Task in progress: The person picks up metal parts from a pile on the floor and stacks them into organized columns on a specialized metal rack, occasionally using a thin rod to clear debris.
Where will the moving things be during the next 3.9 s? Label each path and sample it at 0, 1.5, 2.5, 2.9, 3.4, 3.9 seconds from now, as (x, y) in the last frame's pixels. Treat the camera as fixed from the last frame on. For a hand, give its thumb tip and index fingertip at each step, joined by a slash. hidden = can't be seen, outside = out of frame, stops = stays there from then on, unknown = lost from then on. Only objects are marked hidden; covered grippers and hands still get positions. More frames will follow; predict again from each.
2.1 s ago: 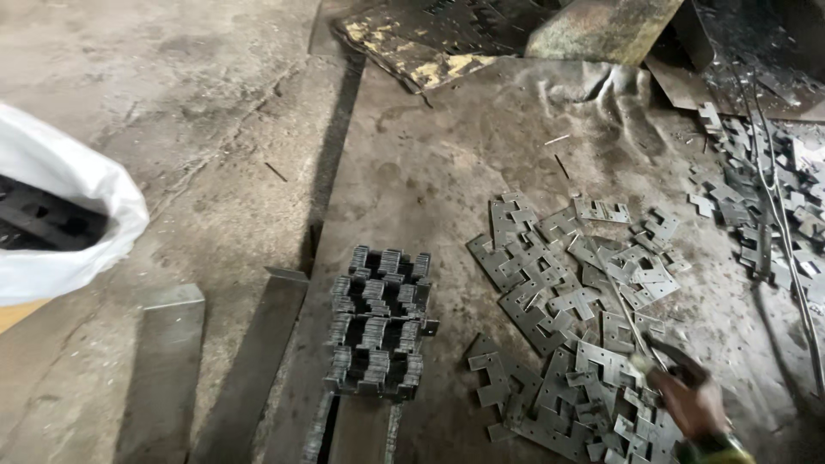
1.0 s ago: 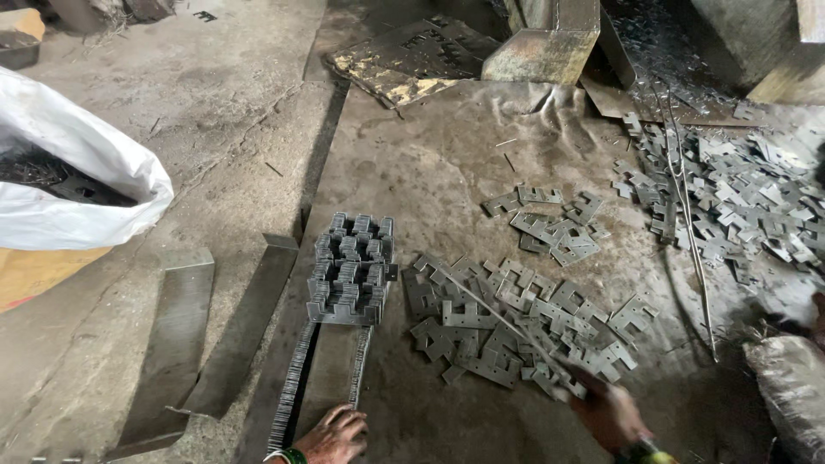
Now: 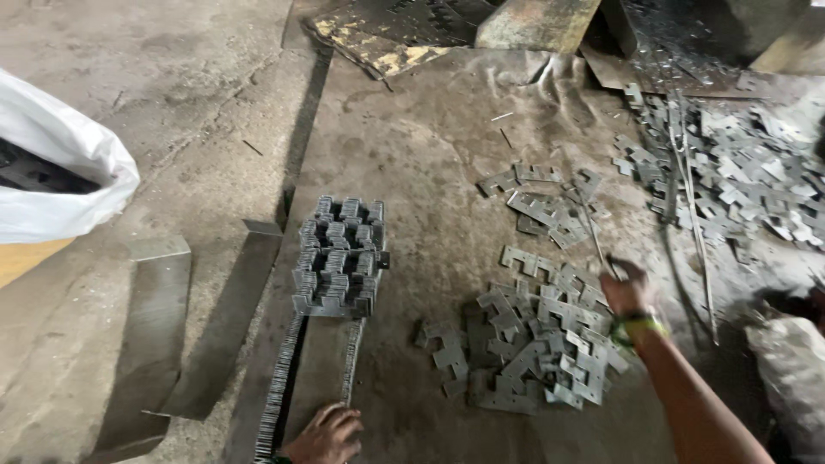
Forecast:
thin hooked metal rod: (596, 241) (638, 238) (628, 408) (568, 425) outside (734, 448)
heap of loose notched metal plates: (535, 335) (534, 333) (518, 367) (519, 362) (528, 355) (528, 355)
left hand: (361, 457)/(362, 445) (362, 430)/(361, 429) outside outside outside outside
right hand: (601, 272)/(610, 254) (626, 271)/(640, 266) outside/(640, 459) outside outside outside

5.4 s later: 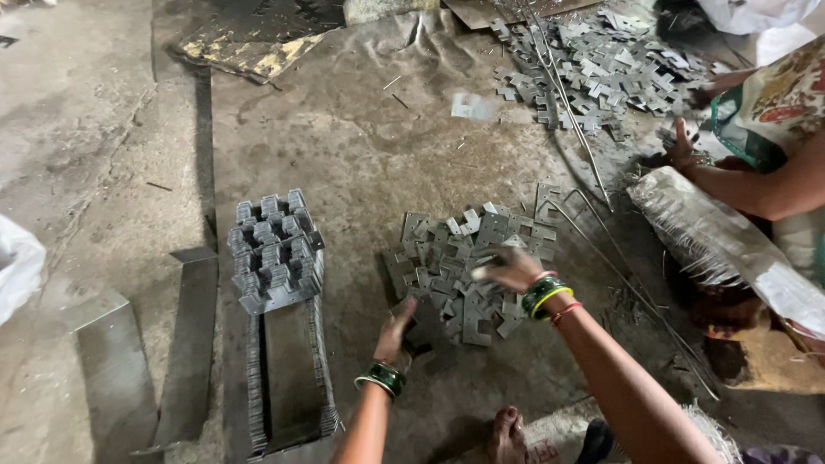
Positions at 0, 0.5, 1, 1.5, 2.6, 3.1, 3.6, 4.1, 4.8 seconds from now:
bunch of notched metal plates: (420, 329) (425, 321) (429, 333) (429, 318) (444, 325) (429, 315) (414, 315) stops
left hand: (408, 302)/(422, 303) (430, 309)/(429, 299) (428, 311)/(413, 306) (436, 306)/(421, 305) (430, 295)/(437, 300) (418, 293)/(424, 301) (388, 290)/(395, 292) (392, 292)/(399, 294) (391, 287)/(406, 289)
right hand: (471, 280)/(476, 260) (525, 270)/(532, 269) (526, 264)/(538, 254) (535, 246)/(543, 234) (510, 273)/(503, 256) (507, 282)/(530, 268) (489, 303)/(497, 286) (486, 304)/(497, 283) (516, 259)/(497, 236)

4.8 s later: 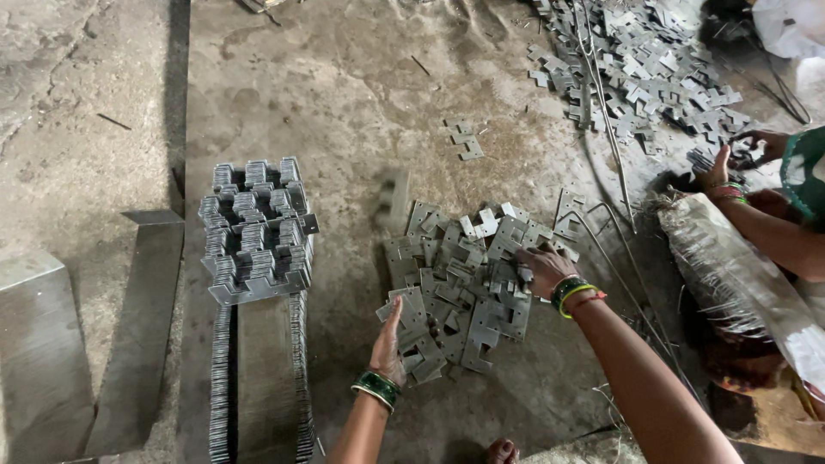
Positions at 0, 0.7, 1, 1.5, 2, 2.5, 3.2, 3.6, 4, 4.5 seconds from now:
bunch of notched metal plates: (412, 333) (422, 334) (437, 346) (402, 347) (417, 349) (391, 353) (398, 361) (399, 362) (398, 358) (408, 357)
left hand: (394, 302)/(407, 299) (418, 310)/(420, 307) (417, 313)/(427, 310) (372, 316)/(384, 300) (377, 317)/(398, 312) (352, 320)/(367, 309) (372, 326)/(390, 316) (377, 325)/(397, 316) (364, 326)/(371, 312) (391, 328)/(402, 316)
right hand: (531, 283)/(512, 254) (539, 309)/(532, 280) (501, 330)/(494, 302) (503, 343)/(486, 332) (479, 335)/(468, 309) (485, 362)/(464, 319) (486, 353)/(458, 325) (490, 343)/(475, 316) (518, 307)/(525, 290) (518, 307)/(527, 283)

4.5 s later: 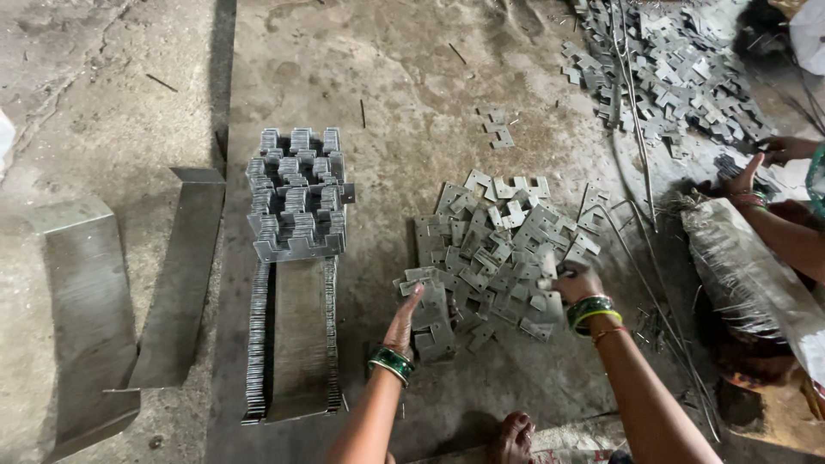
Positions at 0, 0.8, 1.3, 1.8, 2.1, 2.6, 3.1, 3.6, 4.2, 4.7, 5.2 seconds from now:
bunch of notched metal plates: (431, 316) (443, 315) (432, 310) (417, 309) (425, 310) (415, 308) (421, 312) (408, 308) (415, 321) stops
left hand: (419, 286)/(426, 281) (466, 314)/(453, 280) (449, 307)/(440, 287) (406, 285)/(419, 284) (413, 281)/(425, 281) (386, 275)/(394, 267) (401, 278)/(412, 270) (390, 280)/(402, 271) (408, 289)/(419, 279) (396, 280)/(414, 280) (408, 290)/(422, 283)
right hand: (535, 280)/(545, 260) (458, 298)/(451, 277) (550, 269)/(551, 257) (546, 289)/(578, 279) (498, 285)/(499, 269) (493, 280)/(478, 256) (483, 303)/(463, 274) (470, 316)/(466, 287) (467, 333)/(472, 311) (476, 320)/(475, 308) (476, 333)/(473, 311)

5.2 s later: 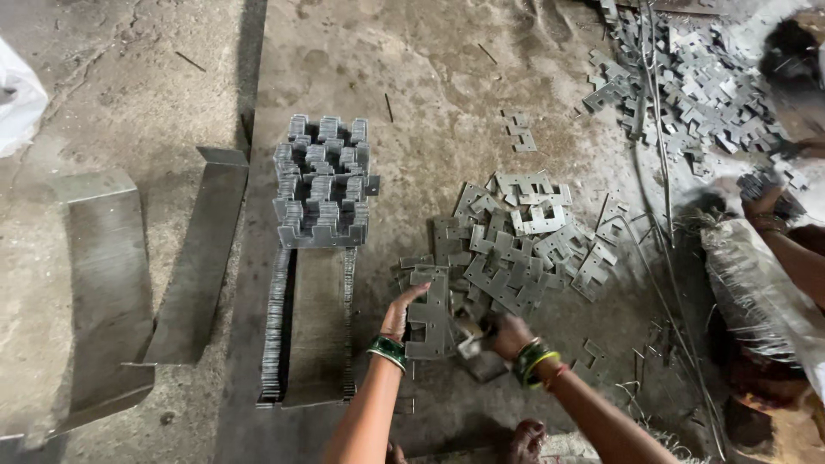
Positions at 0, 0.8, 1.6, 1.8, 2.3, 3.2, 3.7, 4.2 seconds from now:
bunch of notched metal plates: (428, 311) (437, 304) (445, 313) (450, 315) (456, 310) (389, 295) (363, 321) (332, 312)
left hand: (423, 280)/(435, 275) (421, 273)/(426, 271) (433, 281)/(442, 284) (443, 289)/(454, 294) (447, 292)/(460, 289) (406, 311)/(399, 257) (349, 361)/(339, 312) (268, 304)/(271, 321)
right hand: (485, 327)/(482, 306) (511, 299)/(512, 277) (583, 367)/(568, 357) (544, 337)/(540, 330) (514, 303)/(509, 275) (419, 320)/(441, 268) (358, 358)/(381, 284) (341, 361)/(367, 276)

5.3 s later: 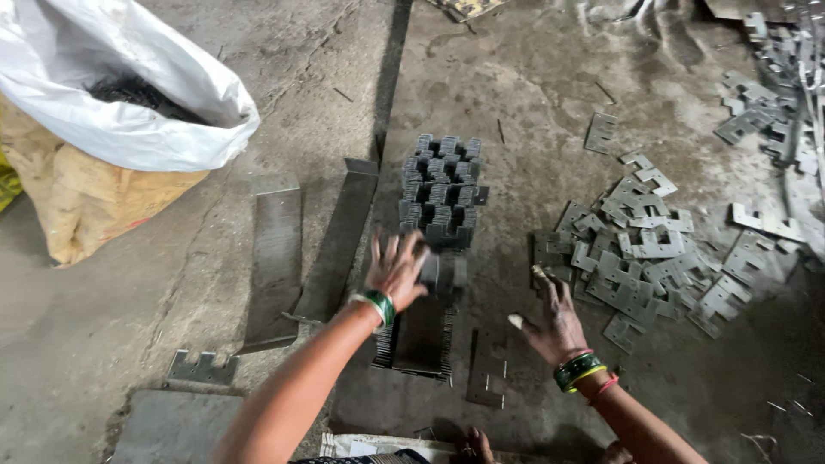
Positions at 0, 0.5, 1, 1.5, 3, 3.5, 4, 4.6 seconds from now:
bunch of notched metal plates: (436, 271) (428, 247) stops
small bunch of notched metal plates: hidden hidden hidden (524, 282) (504, 303) (517, 310) (514, 316) (522, 312)
left hand: (425, 293)/(425, 249) (462, 272)/(464, 232) (522, 282)/(516, 276) (515, 266)/(532, 270) (502, 269)/(501, 276) (500, 268)/(511, 274) (476, 268)/(512, 282) (510, 272)/(530, 288)
right hand: (509, 320)/(535, 272) (511, 381)/(487, 356) (571, 336)/(559, 315) (617, 298)/(613, 270) (569, 310)/(576, 293) (565, 318)/(588, 295) (582, 285)/(593, 265) (598, 314)/(590, 281)

